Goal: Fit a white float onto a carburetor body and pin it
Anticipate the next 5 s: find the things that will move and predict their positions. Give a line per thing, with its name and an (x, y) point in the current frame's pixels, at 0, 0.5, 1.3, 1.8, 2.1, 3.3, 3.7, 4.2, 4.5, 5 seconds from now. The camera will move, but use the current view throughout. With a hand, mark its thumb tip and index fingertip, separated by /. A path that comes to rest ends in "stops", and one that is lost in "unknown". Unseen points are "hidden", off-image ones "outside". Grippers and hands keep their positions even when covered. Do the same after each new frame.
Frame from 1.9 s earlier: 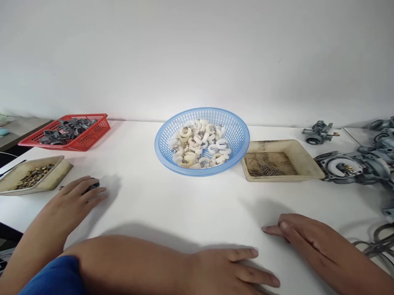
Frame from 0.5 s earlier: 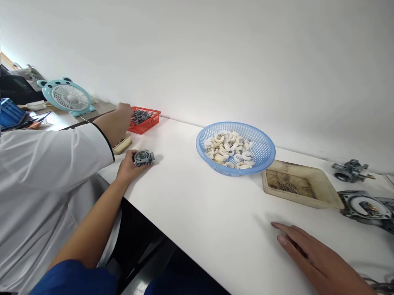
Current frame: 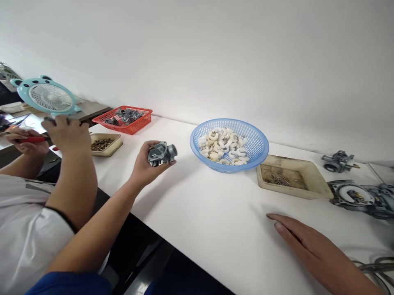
grey metal carburetor body: (161, 153) (253, 202) (267, 227) (272, 224) (284, 240) (259, 223) (267, 229) (263, 224) (258, 229) (250, 217)
left hand: (174, 161)/(160, 145) (272, 235)/(249, 196) (265, 271)/(265, 217) (268, 258)/(272, 219) (265, 265)/(266, 231) (263, 248)/(249, 212) (265, 266)/(259, 196) (270, 261)/(262, 208) (272, 291)/(265, 212) (262, 264)/(247, 207)
right hand: (274, 226)/(267, 217) (281, 219)/(270, 204) (259, 240)/(257, 208) (267, 249)/(269, 201) (286, 256)/(275, 209) (251, 235)/(257, 202) (261, 248)/(265, 210) (267, 244)/(270, 200) (271, 262)/(271, 198) (288, 195)/(276, 184)

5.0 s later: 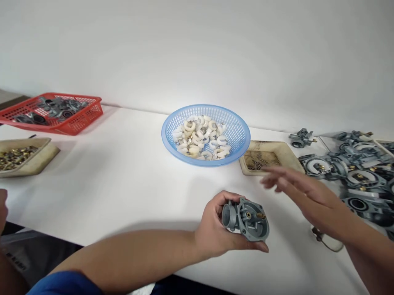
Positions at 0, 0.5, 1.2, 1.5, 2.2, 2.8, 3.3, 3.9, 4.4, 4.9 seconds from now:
grey metal carburetor body: (246, 219) (240, 210) (245, 220) (242, 214) (237, 205) (236, 213) (239, 213) stops
white horseshoe-shaped float: hidden (218, 142) (225, 130) (315, 177) (262, 196) (248, 209) (256, 213) (261, 215) (254, 212) (253, 212)
left hand: (267, 270)/(240, 205) (264, 243)/(234, 199) (268, 264)/(238, 207) (267, 247)/(237, 203) (257, 226)/(235, 196) (257, 226)/(240, 202) (260, 236)/(240, 202) (267, 246)/(241, 206) (268, 245)/(238, 204) (267, 245)/(238, 204)
right hand: (278, 184)/(263, 172) (216, 147)/(215, 140) (226, 143)/(221, 124) (334, 189)/(297, 167) (260, 202)/(256, 186) (243, 212)/(239, 199) (261, 224)/(247, 205) (277, 232)/(252, 204) (259, 223)/(251, 205) (251, 223)/(249, 205)

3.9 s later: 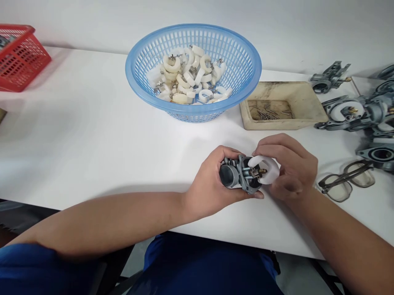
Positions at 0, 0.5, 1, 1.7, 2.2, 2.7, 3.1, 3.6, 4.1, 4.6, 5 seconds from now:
grey metal carburetor body: (239, 174) (238, 171) (237, 172) (236, 168) (238, 170) (234, 169) (231, 165) (233, 165) (227, 157) (244, 153) (250, 166)
white horseshoe-shaped float: (265, 170) (255, 167) (254, 167) (252, 165) (254, 166) (250, 165) (246, 160) (243, 158) (236, 149) (249, 141) (247, 145)
left hand: (266, 202)/(238, 162) (268, 201)/(235, 160) (267, 201)/(235, 159) (265, 196)/(231, 157) (269, 201)/(235, 159) (265, 192)/(248, 159) (261, 182)/(238, 158) (264, 184)/(234, 160) (262, 163)/(227, 149) (262, 185)/(237, 133) (263, 206)/(241, 146)
right hand: (289, 188)/(253, 159) (263, 179)/(251, 160) (250, 180)/(249, 159) (252, 187)/(244, 149) (256, 185)/(256, 137) (250, 180)/(248, 141) (245, 171)/(244, 131) (245, 172)/(245, 138) (237, 168)/(241, 140) (250, 161)/(256, 134) (253, 164)/(251, 130)

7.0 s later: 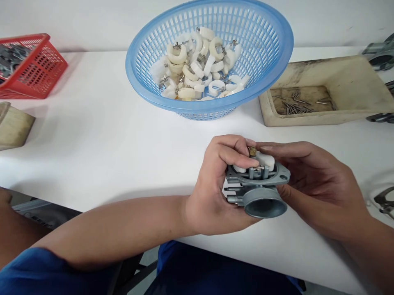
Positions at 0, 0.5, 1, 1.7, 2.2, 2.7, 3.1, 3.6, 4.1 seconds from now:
grey metal carburetor body: (259, 185) (259, 185) (259, 186) (258, 182) (258, 178) (258, 179) (257, 181) (253, 181) (249, 188)
left hand: (290, 214)/(258, 171) (292, 215)/(256, 170) (287, 214)/(257, 169) (283, 208)/(251, 153) (272, 198)/(269, 117) (278, 193)/(297, 157) (274, 192)/(290, 164) (266, 192)/(284, 165) (266, 196)/(283, 170)
right hand: (266, 181)/(264, 151) (269, 183)/(273, 154) (267, 183)/(272, 156) (263, 177)/(267, 151) (263, 176)/(270, 141) (263, 176)/(265, 149) (263, 174)/(264, 151) (263, 174)/(287, 125) outside

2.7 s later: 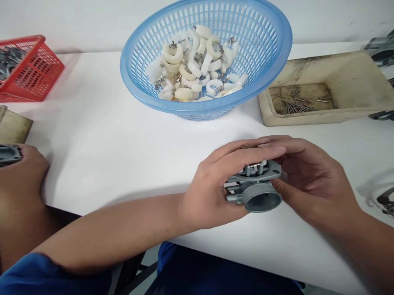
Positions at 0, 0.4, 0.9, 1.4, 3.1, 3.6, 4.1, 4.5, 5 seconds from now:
grey metal carburetor body: (257, 182) (255, 183) (251, 183) (247, 190) (249, 203) (255, 203) (257, 198) (256, 194) (256, 194)
thin metal hinge pin: hidden hidden hidden hidden hidden hidden (364, 155) (320, 167) (275, 179)
left hand: (277, 196)/(296, 159) (273, 194)/(289, 166) (265, 194)/(282, 168) (265, 199)/(282, 173) (281, 234)/(260, 124) (286, 236)/(274, 127) (276, 220)/(279, 127) (281, 215)/(307, 153) (276, 213)/(309, 144)
right hand: (262, 178)/(263, 151) (261, 176)/(262, 153) (262, 176)/(286, 126) outside (279, 110)/(280, 113) unknown

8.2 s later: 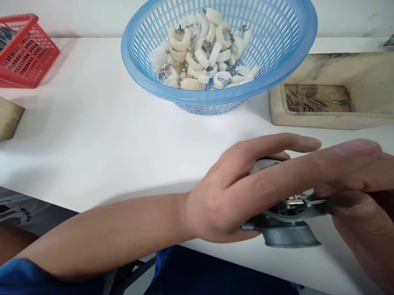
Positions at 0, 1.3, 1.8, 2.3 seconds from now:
grey metal carburetor body: (285, 213) (287, 220) (289, 223) (283, 210)
white horseshoe-shaped float: (273, 170) (284, 193) (286, 196) (280, 182)
thin metal hinge pin: (317, 202) (309, 200) (306, 194) (303, 188)
left hand: (305, 203)/(370, 153) (307, 229)/(305, 197) (310, 235)/(301, 202) (310, 234)/(284, 187)

